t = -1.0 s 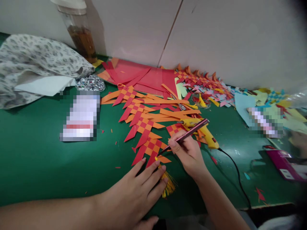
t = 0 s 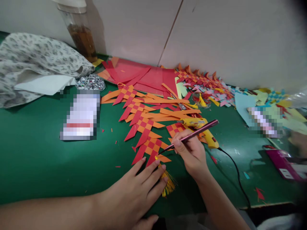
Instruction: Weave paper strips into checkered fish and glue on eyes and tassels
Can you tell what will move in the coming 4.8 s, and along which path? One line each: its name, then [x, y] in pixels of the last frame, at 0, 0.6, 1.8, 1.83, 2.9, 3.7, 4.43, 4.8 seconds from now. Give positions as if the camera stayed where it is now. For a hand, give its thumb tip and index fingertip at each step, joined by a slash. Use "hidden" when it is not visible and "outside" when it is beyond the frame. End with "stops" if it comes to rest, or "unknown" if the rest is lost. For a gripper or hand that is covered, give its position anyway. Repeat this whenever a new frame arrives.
maroon tweezers: [189, 136] [184, 137] [186, 137] [185, 137] [183, 137] [184, 138] [189, 137] [188, 137]
right hand: [173, 140]/[173, 144] [167, 141]/[169, 146] [168, 142]/[170, 146] [168, 142]/[169, 147] [166, 142]/[168, 146] [168, 142]/[170, 146] stops

